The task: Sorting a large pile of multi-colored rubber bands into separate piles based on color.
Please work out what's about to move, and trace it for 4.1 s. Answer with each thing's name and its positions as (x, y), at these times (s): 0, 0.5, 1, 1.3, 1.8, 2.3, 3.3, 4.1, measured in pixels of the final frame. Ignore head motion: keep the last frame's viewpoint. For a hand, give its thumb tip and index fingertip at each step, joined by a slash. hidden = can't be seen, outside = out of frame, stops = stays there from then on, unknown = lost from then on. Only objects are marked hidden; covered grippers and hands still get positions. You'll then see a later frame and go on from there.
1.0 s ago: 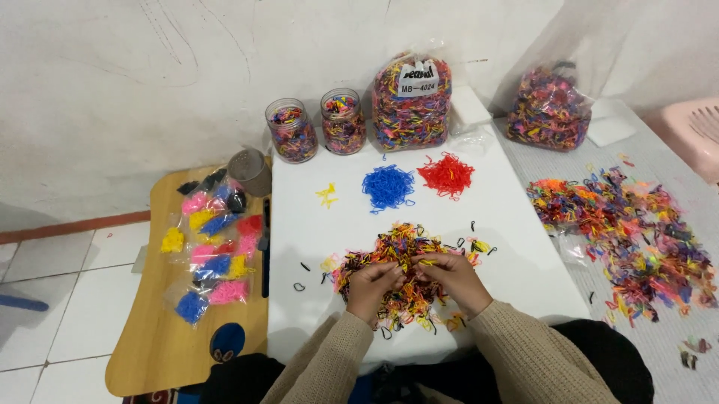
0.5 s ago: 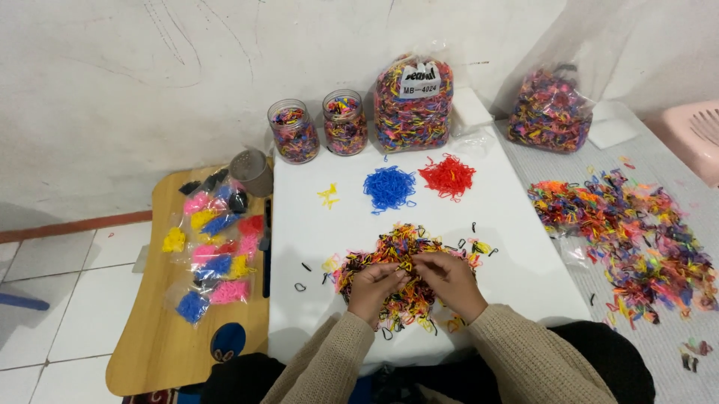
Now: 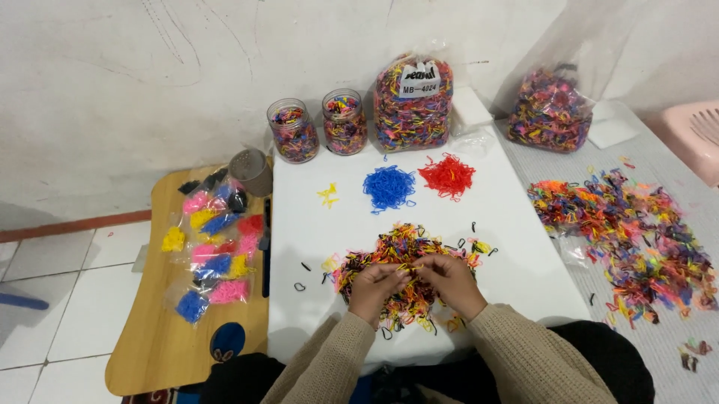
bunch of yellow rubber bands: (402, 270) (405, 276) (405, 275) (401, 277) (402, 283) (355, 266) (396, 292) (397, 289)
left hand: (401, 274)/(401, 268) (404, 275)/(403, 271) (406, 276)/(405, 270) (400, 272)/(400, 269) (405, 275)/(406, 268) (350, 254)/(357, 251) (395, 266)/(407, 269) (392, 270)/(402, 267)
right hand: (419, 272)/(413, 267) (419, 271)/(414, 259) (423, 268)/(416, 263) (424, 271)/(421, 252) (422, 276)/(408, 262) (420, 277)/(410, 271) (413, 282)/(404, 269) (407, 285)/(401, 280)

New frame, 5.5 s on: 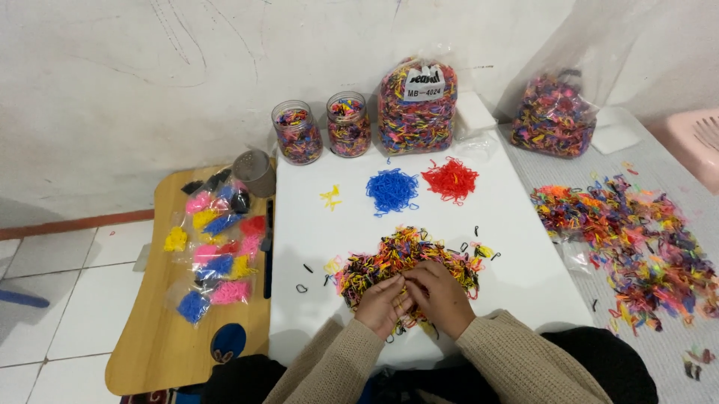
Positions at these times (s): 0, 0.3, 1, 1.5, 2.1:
small yellow rubber band clump: (484, 250) (484, 250) (482, 247) (471, 243) (441, 268)
right hand: (409, 285)/(406, 275) (413, 283)/(410, 281) (490, 252)/(486, 247) (474, 250)/(473, 250) (449, 273)/(443, 267)

